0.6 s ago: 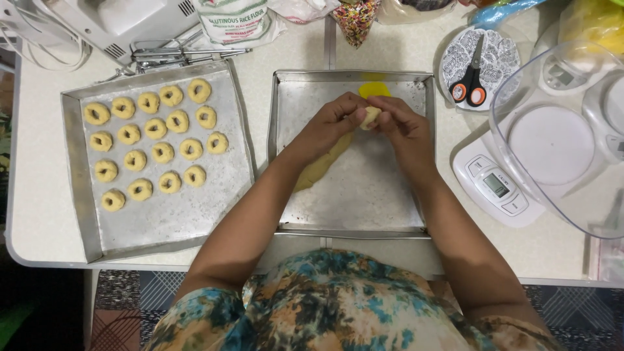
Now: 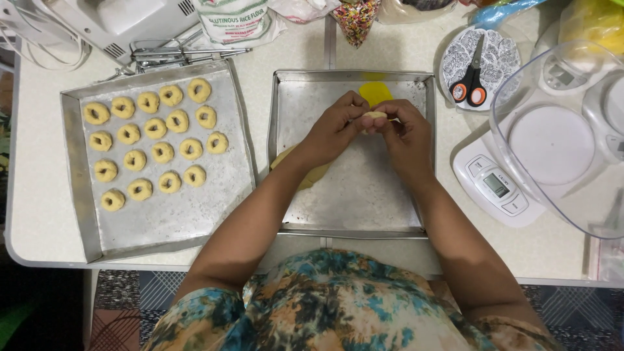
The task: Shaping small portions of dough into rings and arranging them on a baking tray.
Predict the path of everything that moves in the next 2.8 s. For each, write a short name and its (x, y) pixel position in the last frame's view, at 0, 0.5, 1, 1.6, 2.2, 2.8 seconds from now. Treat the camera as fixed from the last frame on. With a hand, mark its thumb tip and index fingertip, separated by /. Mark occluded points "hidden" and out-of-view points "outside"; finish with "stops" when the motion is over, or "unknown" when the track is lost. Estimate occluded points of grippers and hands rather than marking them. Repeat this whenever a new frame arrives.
left hand: (373, 115)/(373, 131) (362, 103)/(372, 120) (363, 105)/(373, 120) (375, 116)/(380, 124) (375, 118)/(379, 125) (370, 111)/(380, 117)

